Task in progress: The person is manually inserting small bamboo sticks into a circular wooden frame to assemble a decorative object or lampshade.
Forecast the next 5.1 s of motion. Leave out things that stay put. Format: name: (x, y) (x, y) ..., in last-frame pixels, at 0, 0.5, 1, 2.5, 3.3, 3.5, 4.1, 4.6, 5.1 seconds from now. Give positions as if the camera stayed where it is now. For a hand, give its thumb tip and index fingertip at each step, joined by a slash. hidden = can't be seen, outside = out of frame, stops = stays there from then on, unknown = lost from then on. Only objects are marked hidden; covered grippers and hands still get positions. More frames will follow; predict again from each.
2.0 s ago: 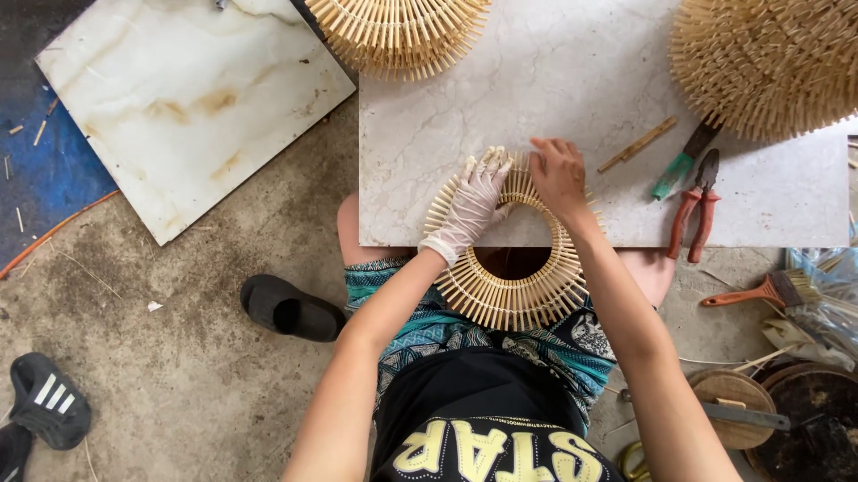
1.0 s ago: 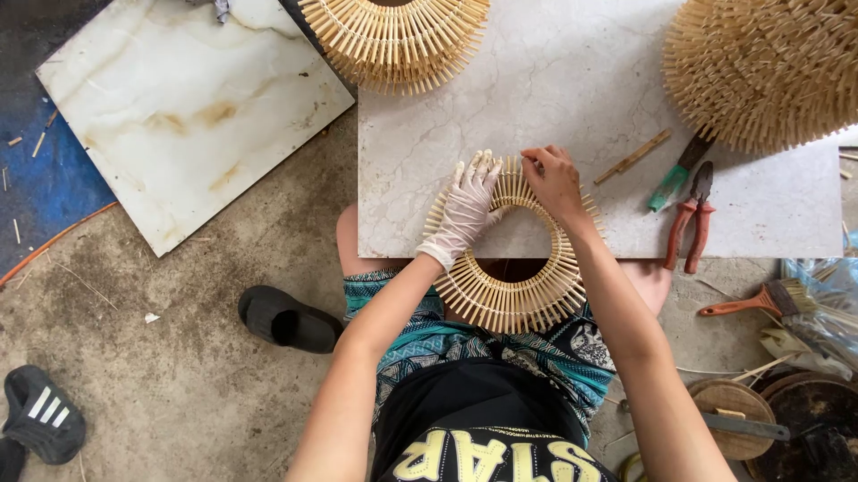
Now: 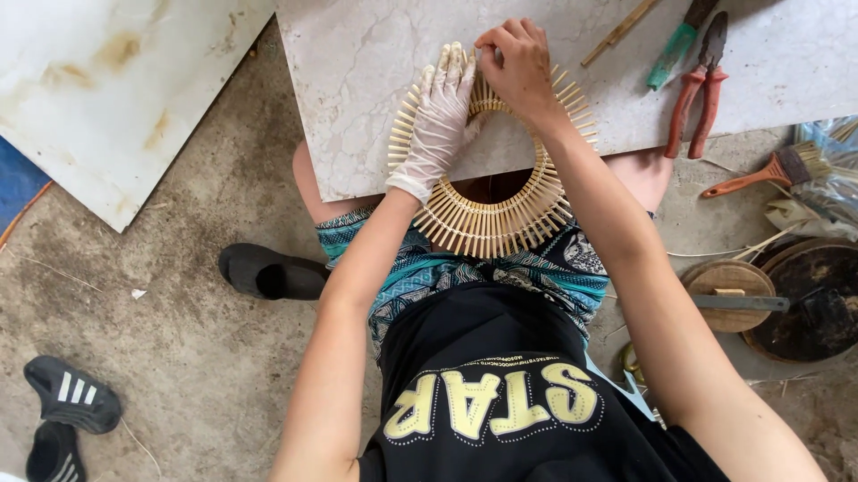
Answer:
left hand: (486, 114)/(467, 55) (477, 117)/(443, 58) (473, 119)/(426, 69) (489, 118)/(490, 54) (483, 122)/(468, 57) (486, 123)/(475, 60) (488, 117)/(473, 59) (483, 121)/(471, 60) (494, 121)/(472, 48)
right hand: (488, 47)/(481, 46) (462, 48)/(462, 45) (505, 25)/(494, 17) (507, 48)/(505, 44) (489, 47)/(487, 35) (490, 55)/(492, 48) (490, 50)/(486, 42) (485, 50)/(481, 44) (565, 33)/(565, 24)

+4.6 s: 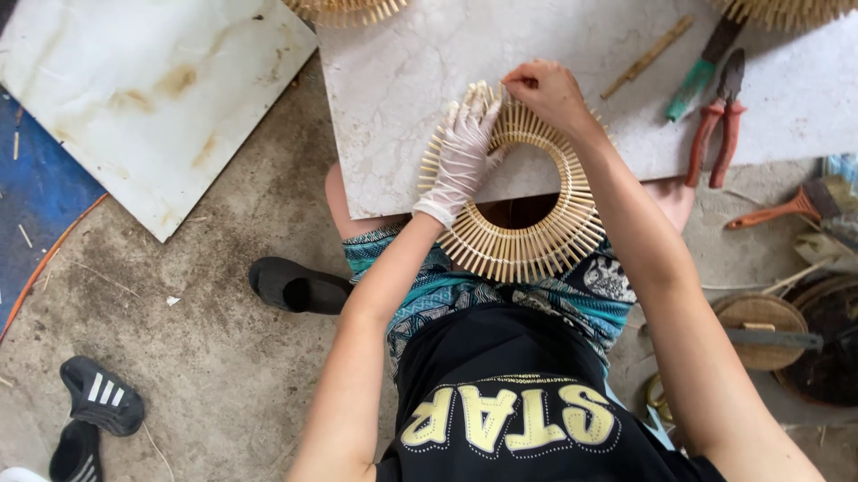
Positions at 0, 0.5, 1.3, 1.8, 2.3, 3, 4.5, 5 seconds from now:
left hand: (506, 150)/(496, 93) (516, 151)/(498, 83) (522, 142)/(525, 87) (519, 144)/(516, 78) (527, 139)/(519, 76) (524, 147)/(514, 84) (533, 145)/(527, 90) (535, 145)/(527, 90)
right hand: (510, 85)/(506, 79) (587, 70)/(588, 62) (546, 81)/(543, 77) (535, 74)/(532, 61) (542, 71)/(540, 70) (540, 78)/(540, 68) (557, 81)/(558, 84) (557, 82)/(558, 86)

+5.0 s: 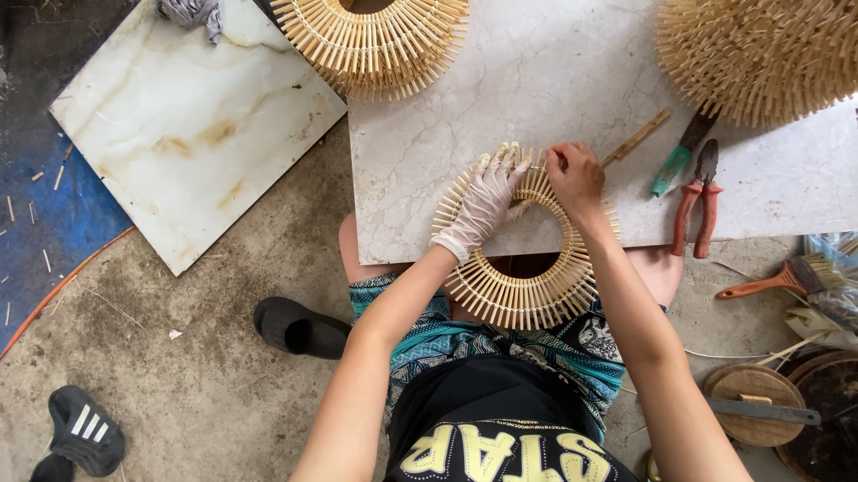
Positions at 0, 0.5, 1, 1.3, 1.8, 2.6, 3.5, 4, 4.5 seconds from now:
left hand: (532, 204)/(526, 156) (527, 205)/(540, 155) (527, 206)/(542, 158) (526, 207)/(528, 157) (533, 209)/(542, 160) (534, 210)/(541, 161) (535, 206)/(542, 155) (536, 210)/(551, 157) (542, 213)/(557, 160)
right hand: (551, 151)/(553, 154) (556, 154)/(558, 148) (563, 155)/(561, 151) (573, 159)/(573, 152) (565, 159)/(563, 154) (566, 159)/(563, 154) (559, 153)/(560, 149) (571, 157)/(575, 151) (585, 170)/(595, 160)

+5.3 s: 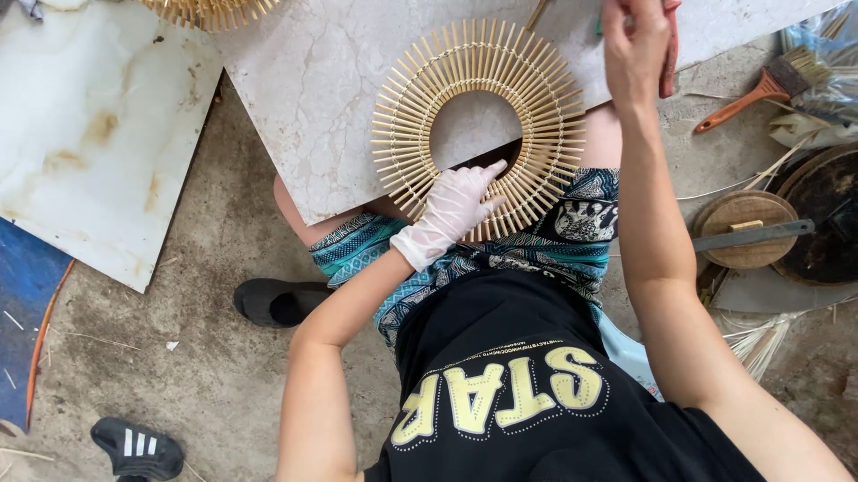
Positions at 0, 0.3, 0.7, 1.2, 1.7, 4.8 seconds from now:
bamboo spoke ring: (477, 131) (474, 111) (404, 114) (395, 113) (385, 111) outside
left hand: (503, 202)/(499, 161) (440, 138)/(450, 108) (285, 128)/(296, 111) (456, 139)/(419, 54) (457, 158)/(421, 82) outside
right hand: (610, 1)/(601, 0) (650, 3)/outside (534, 146)/(525, 150) (473, 189)/(467, 198) (476, 178)/(475, 192) outside

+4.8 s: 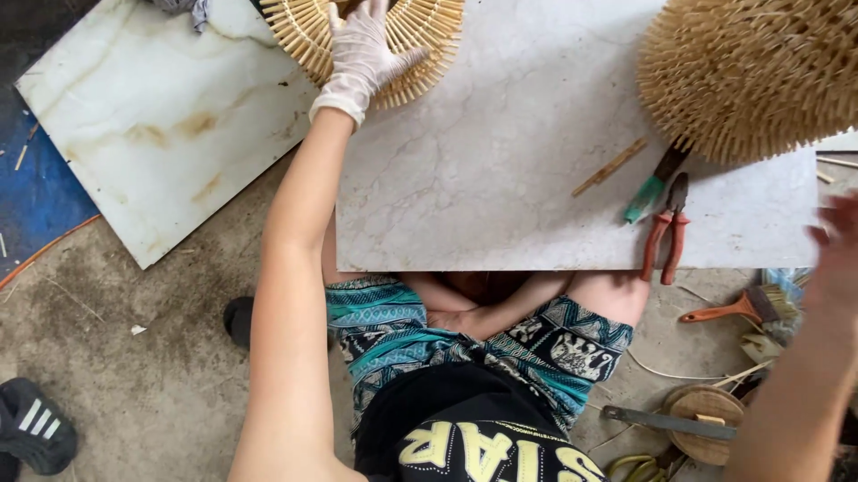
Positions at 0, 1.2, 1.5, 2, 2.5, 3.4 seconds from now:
bamboo spoke ring: hidden (460, 185) (462, 188) (478, 185) (483, 182) (460, 193)
left hand: (429, 50)/outside (482, 222)/(473, 155) (492, 230)/(497, 161) (438, 177)/(432, 148) (446, 204)/(433, 168) (461, 154)/(480, 159)
right hand: (831, 205)/(818, 199) (501, 269)/(490, 279) (506, 262)/(497, 274) (526, 187)/(533, 180) (481, 145)/(510, 147) (536, 154)/(544, 154)

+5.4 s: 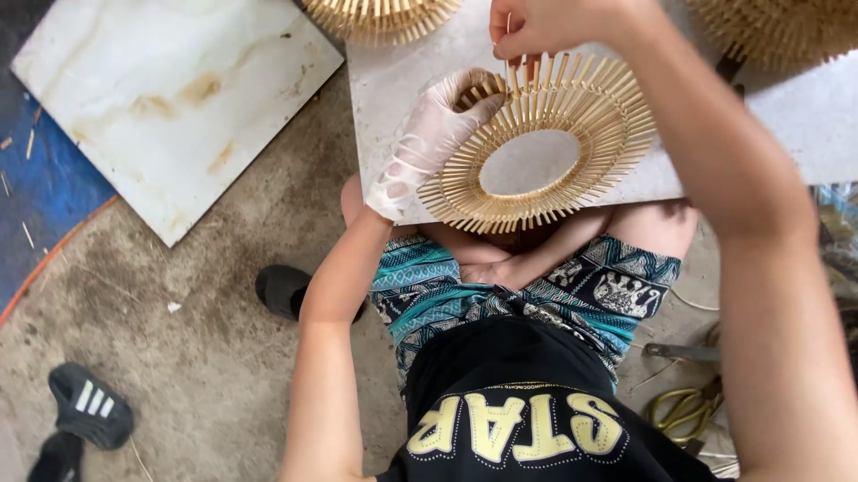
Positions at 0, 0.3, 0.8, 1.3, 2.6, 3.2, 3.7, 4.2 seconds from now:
bamboo spoke ring: (532, 151) (538, 148) (506, 147) (508, 155) (517, 152) stops
small bamboo stick: (508, 29) (502, 50) (493, 83) (485, 115) (490, 106) (481, 103) stops
left hand: (499, 102)/(497, 87) (514, 97)/(515, 80) (450, 79)/(462, 76) (445, 95)/(462, 103) (461, 103)/(477, 98) stops
right hand: (499, 40)/(502, 35) (522, 69)/(513, 64) (504, 94)/(505, 89) (475, 116)/(484, 107) (494, 110)/(498, 108) (487, 110)/(493, 111) stops

